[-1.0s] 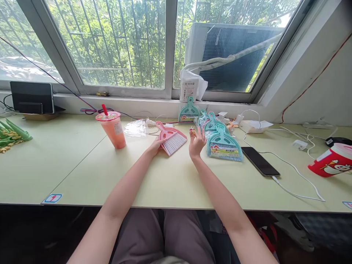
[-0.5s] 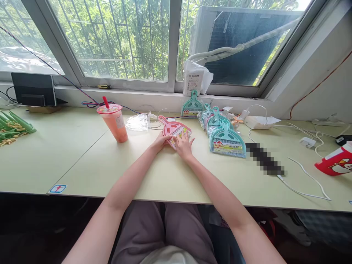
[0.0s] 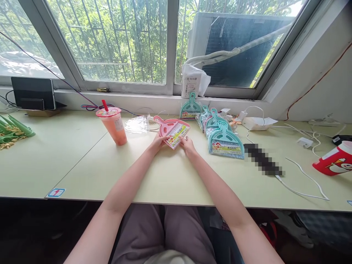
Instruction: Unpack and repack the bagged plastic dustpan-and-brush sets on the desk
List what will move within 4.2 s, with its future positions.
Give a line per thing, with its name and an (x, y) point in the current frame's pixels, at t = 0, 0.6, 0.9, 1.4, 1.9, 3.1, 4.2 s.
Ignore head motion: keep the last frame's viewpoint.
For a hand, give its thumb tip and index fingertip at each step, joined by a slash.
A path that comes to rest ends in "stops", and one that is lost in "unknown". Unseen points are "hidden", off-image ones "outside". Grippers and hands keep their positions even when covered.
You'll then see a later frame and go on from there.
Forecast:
pink dustpan-and-brush set: (173, 131) (175, 133) (174, 134) (175, 135) (179, 133) (181, 132) (178, 132)
colorful label card: (177, 135) (179, 137) (177, 138) (179, 138) (182, 136) (185, 136) (181, 136)
clear plastic bag: (136, 125) (136, 124) (144, 126) (145, 129) (153, 119) (147, 118) (151, 121)
left hand: (171, 137)/(169, 130) (150, 134)/(150, 131) (148, 137)/(151, 137) (153, 137)/(151, 136) (152, 128)/(155, 129) (145, 134)/(149, 124) (148, 135)/(153, 125)

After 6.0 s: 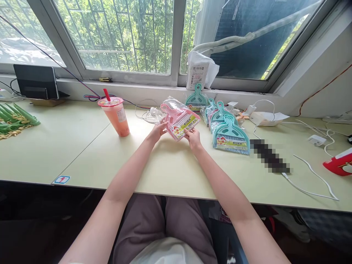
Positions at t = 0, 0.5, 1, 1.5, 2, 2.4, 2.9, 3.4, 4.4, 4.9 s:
colorful label card: (184, 125) (186, 126) (187, 126) (189, 126) (189, 131) (189, 131) (185, 130) (188, 127) stops
clear plastic bag: (175, 112) (182, 117) (178, 119) (182, 118) (186, 119) stops
left hand: (170, 123)/(171, 118) (177, 125)/(179, 123) (178, 129)/(171, 119) (181, 128)/(181, 125) (181, 135)/(180, 126) (181, 136)/(181, 126) (178, 133)/(178, 126) (180, 133)/(183, 129) (178, 129)/(179, 125) (179, 130)/(180, 125)
right hand: (182, 128)/(185, 127) (185, 128)/(187, 127) (186, 129)/(188, 127) (188, 129)/(190, 127) (195, 127)/(191, 127) (199, 123)/(191, 127) (189, 125)/(187, 125) (188, 128)/(189, 124) stops

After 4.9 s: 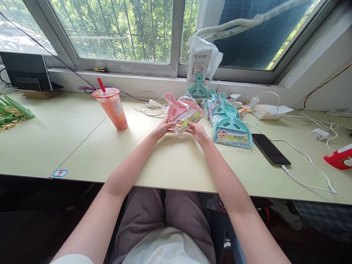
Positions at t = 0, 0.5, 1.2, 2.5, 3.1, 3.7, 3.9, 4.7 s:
pink dustpan-and-brush set: (184, 113) (187, 113) (184, 114) (184, 115) (184, 114) (184, 115) (184, 115) (172, 116)
colorful label card: (188, 121) (191, 120) (188, 121) (186, 122) (186, 122) (187, 123) (186, 123) (173, 120)
clear plastic bag: (185, 112) (188, 114) (185, 116) (184, 117) (184, 117) (184, 118) (184, 118) (173, 119)
left hand: (178, 123)/(179, 118) (182, 123)/(186, 124) (180, 125)/(182, 122) (180, 125)/(181, 122) (179, 126)/(180, 121) (179, 127)/(180, 122) (179, 127)/(180, 123) (163, 122)/(164, 120)

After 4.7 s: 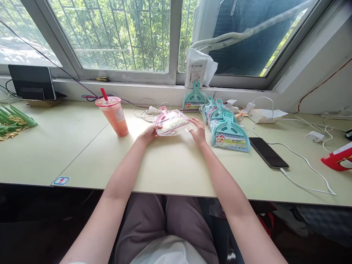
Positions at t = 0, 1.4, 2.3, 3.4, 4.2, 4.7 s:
pink dustpan-and-brush set: (172, 122) (176, 124) (178, 121) (182, 114) (232, 133) (230, 128)
colorful label card: (173, 125) (177, 132) (178, 129) (182, 124) (230, 143) (229, 137)
clear plastic bag: (173, 124) (177, 126) (178, 124) (182, 117) (231, 136) (230, 130)
left hand: (163, 127)/(165, 125) (170, 136)/(170, 132) (173, 124)/(171, 122) (175, 122)/(170, 120) (220, 140)/(216, 136) (221, 135)/(213, 123)
right hand: (190, 127)/(189, 118) (189, 126)/(192, 116) (189, 127)/(190, 125) (195, 119)/(195, 118) (242, 144)/(245, 140) (243, 136)/(247, 128)

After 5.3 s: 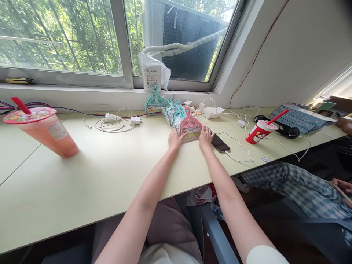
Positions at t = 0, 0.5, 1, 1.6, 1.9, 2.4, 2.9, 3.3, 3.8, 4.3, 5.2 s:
pink dustpan-and-brush set: (190, 128) (191, 128) (188, 126) (191, 127) (191, 127) (194, 130) (195, 132) stops
colorful label card: (191, 135) (192, 136) (186, 135) (185, 133) (186, 135) (200, 137) (202, 138) (196, 141) stops
clear plastic bag: (190, 130) (191, 130) (188, 129) (191, 129) (191, 130) (196, 132) (197, 134) (196, 137) stops
teal dustpan: (156, 101) (156, 101) (156, 101) (156, 101) (156, 101) (156, 101) (156, 101) (156, 101) (157, 101) (151, 95) (130, 132)
teal hand brush: (156, 101) (156, 101) (156, 101) (156, 101) (156, 101) (156, 101) (156, 101) (156, 101) (157, 101) (151, 94) (128, 130)
colorful label card: (156, 109) (156, 109) (156, 109) (156, 109) (156, 109) (156, 109) (156, 109) (156, 109) (157, 109) (148, 103) (137, 138)
clear plastic bag: (156, 104) (156, 104) (156, 104) (156, 104) (156, 104) (156, 104) (156, 104) (156, 104) (157, 104) (151, 97) (133, 134)
left hand: (185, 134)/(178, 129) (184, 134)/(179, 132) (184, 135)/(179, 133) (182, 137)/(180, 135) (182, 137)/(179, 135) (183, 135)/(180, 135) (171, 127)/(169, 127) (147, 108)/(143, 105) (145, 108)/(145, 108) (138, 86)/(140, 84) (131, 136)/(123, 131)
right hand: (203, 132)/(201, 124) (203, 133)/(202, 128) (191, 130)/(187, 122) (188, 127)/(184, 122) (193, 130)/(189, 132) (187, 134)/(185, 136) (188, 132)/(186, 135) (155, 154)/(158, 159) (153, 158)/(154, 163) (156, 157)/(155, 161) (139, 143)/(142, 147)

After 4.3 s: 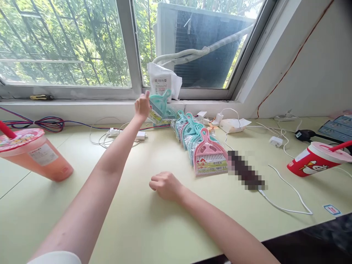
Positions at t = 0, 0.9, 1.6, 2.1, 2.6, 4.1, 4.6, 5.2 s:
teal dustpan: (158, 107) (133, 151) (140, 158) (135, 160) (136, 171) (120, 155) (138, 166) (124, 174)
teal hand brush: (158, 106) (130, 149) (137, 156) (132, 159) (132, 171) (120, 156) (142, 158) (159, 161)
colorful label card: (155, 117) (140, 158) (148, 160) (144, 162) (148, 168) (165, 158) hidden hidden
clear plastic bag: (157, 110) (135, 155) (140, 163) (128, 161) (116, 175) (73, 173) (78, 171) (78, 171)
left hand: (145, 98)/(147, 95) (130, 158)/(124, 149) (125, 152)/(132, 149) (105, 148)/(113, 146) (114, 158)/(114, 159) (107, 153)/(110, 147) (139, 168)/(139, 156) (118, 155)/(117, 163)
right hand: (159, 185)/(157, 191) (140, 165)/(143, 169) (150, 157)/(154, 155) (145, 161)/(150, 153) (148, 165)/(149, 155) (166, 154)/(168, 148) (142, 161)/(145, 160) (155, 151)/(161, 154)

